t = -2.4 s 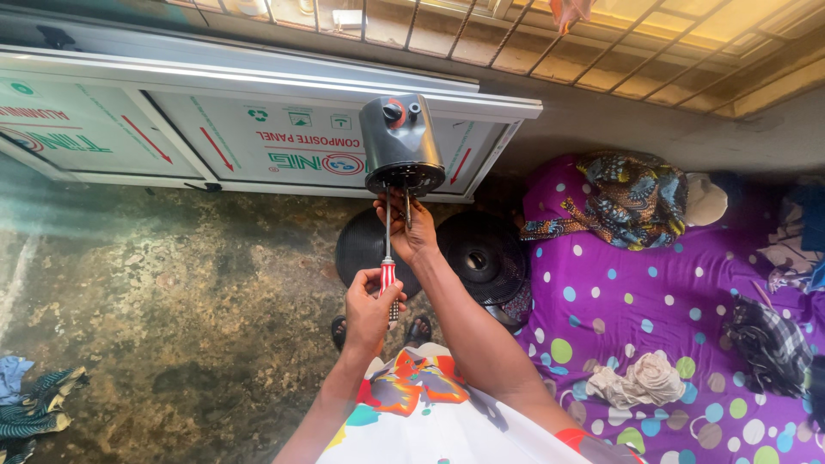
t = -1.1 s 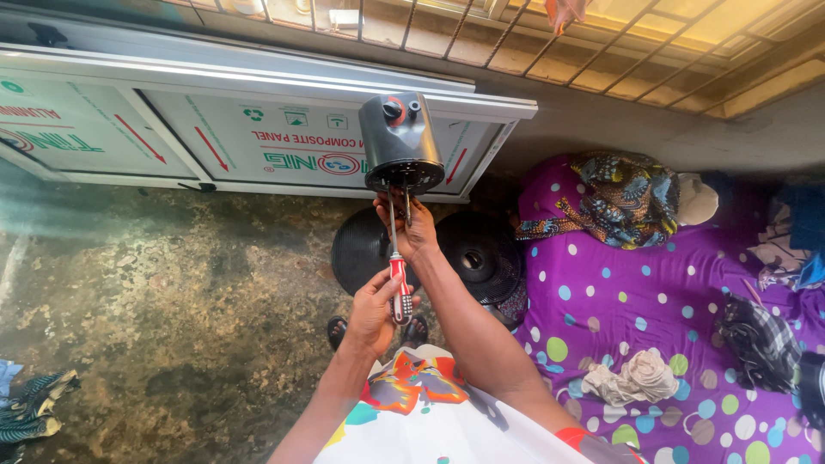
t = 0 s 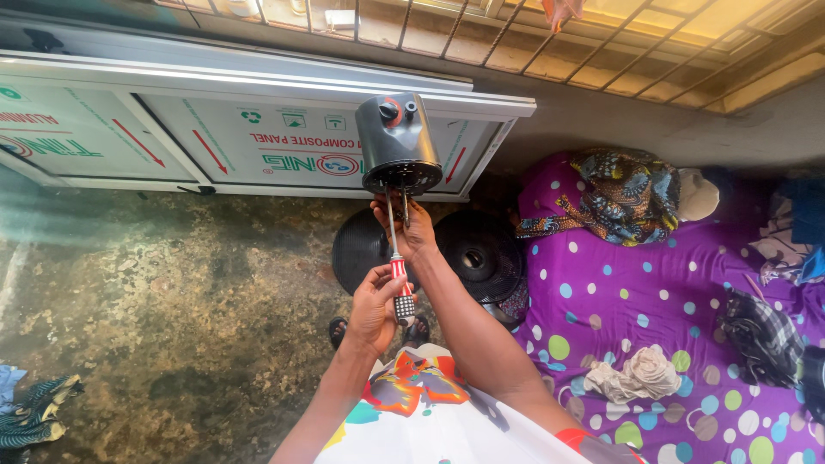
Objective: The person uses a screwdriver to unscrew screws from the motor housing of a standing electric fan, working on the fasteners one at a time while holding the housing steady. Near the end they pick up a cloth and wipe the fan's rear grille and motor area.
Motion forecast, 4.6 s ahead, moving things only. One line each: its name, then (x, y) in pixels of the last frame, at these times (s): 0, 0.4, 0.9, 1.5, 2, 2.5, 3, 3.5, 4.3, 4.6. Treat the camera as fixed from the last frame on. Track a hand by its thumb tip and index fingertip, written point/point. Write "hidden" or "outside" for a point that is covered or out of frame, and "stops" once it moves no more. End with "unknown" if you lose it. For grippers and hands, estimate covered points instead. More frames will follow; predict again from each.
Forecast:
screwdriver with red and white flag-patterned handle: (398, 268) (399, 268) (398, 267) (389, 269) (381, 287) (389, 262) stops
left hand: (399, 277)/(396, 268) (388, 272)/(400, 265) (386, 271)/(397, 261) (376, 272)/(388, 263) (371, 295)/(381, 281) (400, 278)/(387, 247) (398, 275)/(385, 246) (396, 276)/(383, 246) (397, 275)/(386, 245) (398, 273)/(392, 245)
right hand: (399, 191)/(387, 189) (399, 192)/(387, 190) (399, 191)/(387, 189) (401, 191)/(387, 189) (413, 198)/(399, 203) (401, 209)/(390, 221) (393, 207)/(390, 220) (396, 208)/(396, 222) stops

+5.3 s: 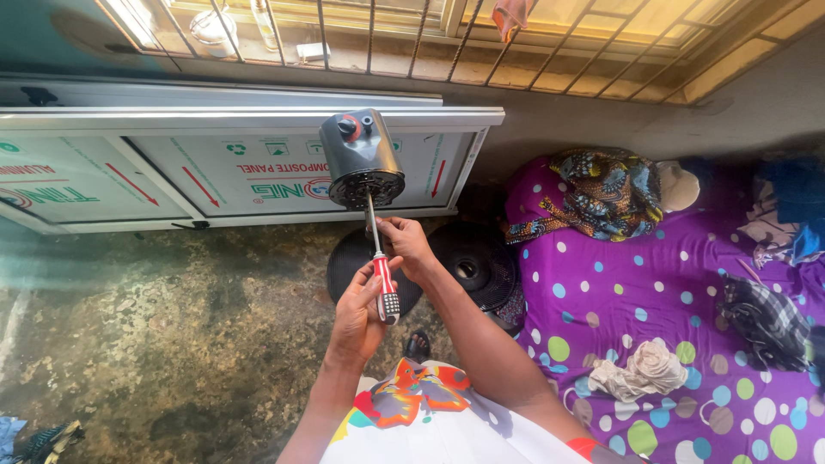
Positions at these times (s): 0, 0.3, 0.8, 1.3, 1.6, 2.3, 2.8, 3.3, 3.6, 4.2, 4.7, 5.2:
screwdriver with red and white flag-patterned handle: (382, 266) (389, 265) (395, 264) (393, 265) (392, 267) (390, 267) (389, 269) (385, 282) (380, 277) (379, 273) stops
left hand: (376, 277)/(379, 261) (383, 277)/(390, 259) (387, 280)/(395, 257) (389, 277)/(392, 260) (387, 274)/(394, 268) (388, 275)/(395, 265) (388, 277)/(393, 267) (383, 289)/(392, 279) (381, 285)/(382, 274) (383, 280)/(381, 268) (386, 279)/(379, 266) (395, 281)/(385, 265)
right hand: (377, 218)/(370, 228) (403, 240)/(393, 252) (425, 295)/(414, 321) (420, 297)/(401, 318) (408, 304)/(405, 317) (417, 298)/(404, 318) (408, 304)/(403, 316) (440, 266)/(424, 284) (426, 235)/(414, 227) (415, 221)/(407, 208) (412, 202)/(403, 200) (403, 192)/(404, 189)

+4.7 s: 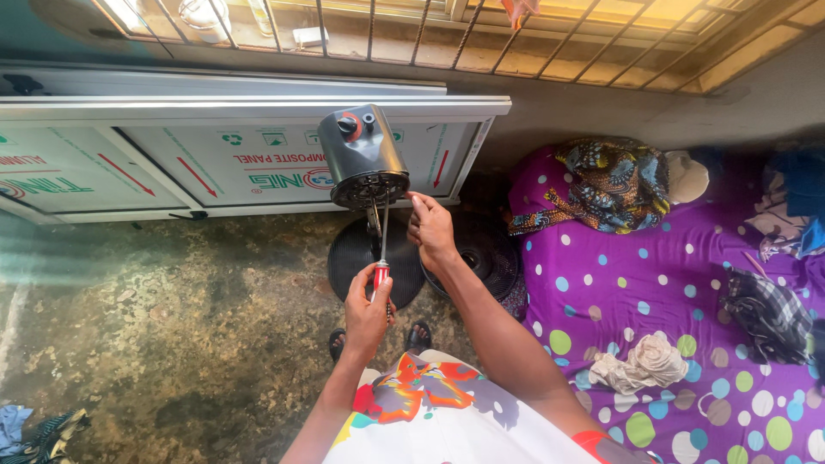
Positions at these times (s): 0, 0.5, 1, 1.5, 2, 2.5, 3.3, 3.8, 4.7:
left hand: (388, 279)/(381, 265) (397, 282)/(387, 265) (374, 280)/(394, 274) (381, 279)/(398, 281) (400, 281)/(392, 281) (401, 282)/(393, 283) (385, 279)/(411, 282) (395, 278)/(396, 283) (400, 278)/(412, 276)

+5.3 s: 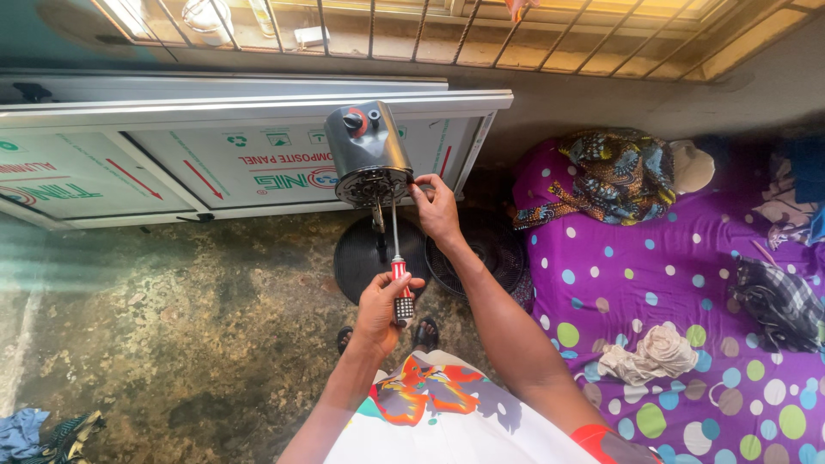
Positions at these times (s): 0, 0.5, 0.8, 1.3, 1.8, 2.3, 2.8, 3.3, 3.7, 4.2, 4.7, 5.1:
screwdriver with red and white flag-patterned handle: (398, 268) (398, 267) (394, 266) (394, 271) (393, 272) (396, 275) (394, 278) (393, 278) (393, 276) (400, 282) (402, 292) (380, 280)
left hand: (405, 273)/(404, 272) (384, 269)/(403, 265) (383, 267)/(402, 265) (391, 269)/(408, 263) (394, 271)/(406, 262) (396, 277)/(409, 270) (392, 275)/(412, 269) (397, 280)/(409, 269) (399, 277)/(409, 266) (407, 288)/(416, 278) (410, 299)/(418, 289) (388, 283)/(397, 271)
right hand: (410, 186)/(414, 186) (410, 185)/(414, 184) (401, 187)/(410, 183) (402, 190)/(396, 186) (406, 192)/(396, 188) (404, 195)/(398, 193) (405, 199)/(397, 195) (405, 196)/(397, 193) (404, 193)/(399, 186) (430, 192)/(408, 210) (429, 191)/(419, 210) (438, 190)/(414, 201)

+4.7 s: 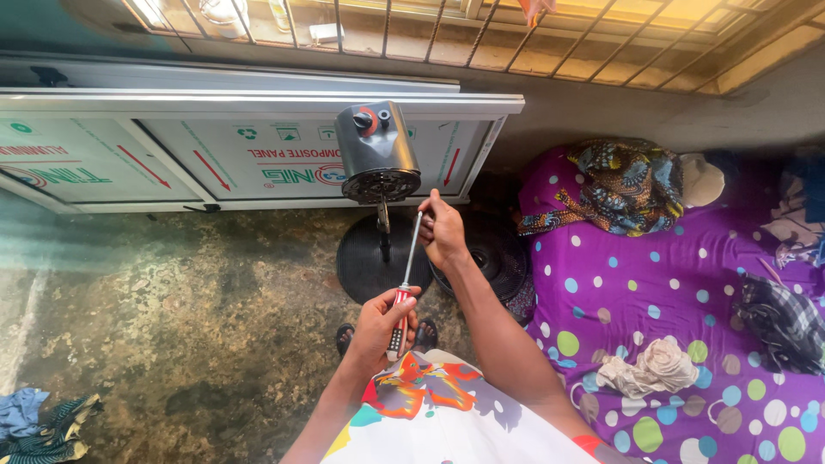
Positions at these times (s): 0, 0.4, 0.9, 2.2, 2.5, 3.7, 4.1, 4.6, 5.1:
screwdriver with red and white flag-patterned handle: (404, 293) (382, 279) (382, 272) (385, 269) (388, 270) (388, 270) (385, 272) (388, 279) (388, 281)
left hand: (411, 300)/(419, 291) (389, 283)/(399, 272) (389, 274)/(398, 263) (394, 273)/(396, 262) (387, 273)/(395, 264) (388, 268)/(388, 271) (388, 273)/(397, 267) (380, 276)/(397, 272) (383, 279)/(396, 275)
right hand: (435, 193)/(424, 211) (444, 193)/(419, 202) (428, 192)/(415, 193) (396, 179)/(396, 172) (399, 179)/(395, 174) (403, 178)/(400, 172) (403, 178)/(401, 172) (401, 185)/(399, 179) (406, 187)/(404, 183)

